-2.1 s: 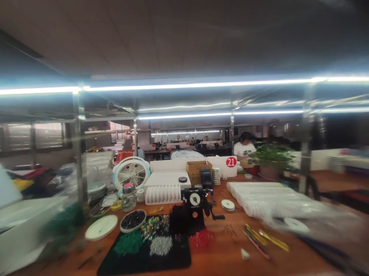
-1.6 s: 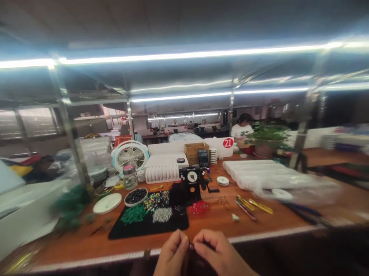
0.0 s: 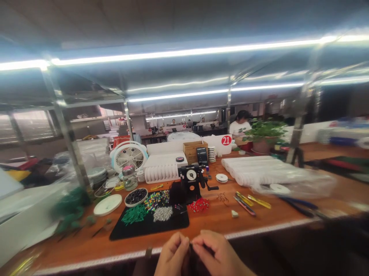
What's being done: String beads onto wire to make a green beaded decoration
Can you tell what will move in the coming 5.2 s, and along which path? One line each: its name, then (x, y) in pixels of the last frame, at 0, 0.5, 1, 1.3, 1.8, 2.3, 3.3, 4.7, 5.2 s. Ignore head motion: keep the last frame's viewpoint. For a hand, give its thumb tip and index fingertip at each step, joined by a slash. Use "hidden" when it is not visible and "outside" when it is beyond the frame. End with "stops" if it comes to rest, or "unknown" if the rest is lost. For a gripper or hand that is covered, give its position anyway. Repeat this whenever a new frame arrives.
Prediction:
thin wire with small beads: (191, 243) (191, 243) (192, 244) (193, 243) (194, 244) (194, 244) (193, 244) (195, 246) (196, 248)
right hand: (194, 244)/(193, 256) (194, 245)/(192, 256) (195, 247)/(194, 260) (197, 246)/(194, 253) (198, 247)/(198, 258) (198, 247)/(199, 260) (197, 248)/(198, 267) (198, 250)/(199, 265) (200, 251)/(203, 261)

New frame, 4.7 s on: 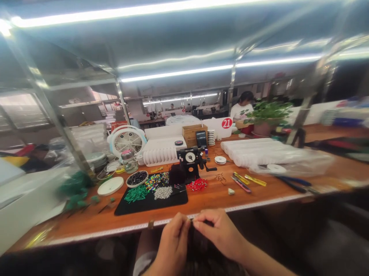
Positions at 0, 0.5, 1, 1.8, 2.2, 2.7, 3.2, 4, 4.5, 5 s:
right hand: (194, 223)/(195, 235) (196, 224)/(198, 232) (195, 222)/(195, 232) (195, 222)/(193, 231) (197, 223)/(196, 233) (196, 225)/(191, 227) (196, 225)/(194, 232) (195, 222)/(197, 230) (195, 222)/(199, 232) (196, 221)/(200, 229)

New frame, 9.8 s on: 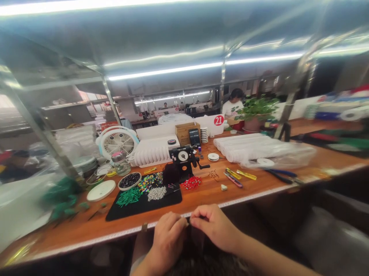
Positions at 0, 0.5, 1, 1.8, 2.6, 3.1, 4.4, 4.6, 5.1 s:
thin wire with small beads: (189, 221) (188, 220) (189, 222) (189, 219) (188, 218) (188, 216) (192, 224) (194, 221) (197, 213)
left hand: (181, 222)/(186, 229) (185, 219)/(184, 233) (185, 222)/(184, 234) (184, 221)/(186, 233) (185, 218)/(182, 233) (183, 219)/(178, 235) (192, 223)/(187, 239) (185, 208)/(183, 219) (174, 191)/(176, 194)
right hand: (191, 221)/(194, 231) (192, 221)/(193, 230) (191, 223)/(192, 233) (191, 220)/(193, 229) (192, 219)/(193, 230) (196, 213)/(193, 214) (196, 227)/(195, 237) (198, 223)/(199, 233) (198, 211)/(200, 221)

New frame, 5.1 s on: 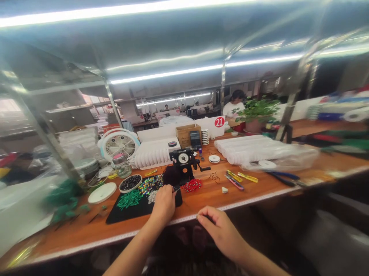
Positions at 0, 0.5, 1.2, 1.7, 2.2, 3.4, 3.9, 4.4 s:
thin wire with small beads: (197, 216) (191, 219) (188, 223) (184, 235) (185, 241) (185, 239) hidden hidden
thin metal needle: (175, 191) (186, 224) (185, 226) (177, 226) (181, 229) (183, 230) hidden hidden
left hand: (174, 193)/(176, 196) (186, 233)/(187, 217) (187, 229)/(187, 220) (182, 232)/(179, 243) (184, 236)/(180, 244) (188, 237)/(182, 250) unknown
right hand: (198, 214)/(200, 224) (196, 223)/(192, 227) (194, 230)/(190, 240) (191, 230)/(189, 241) (185, 246)/(189, 252) (199, 242)/(195, 234) (269, 169)/(277, 167) (273, 174)/(277, 176)

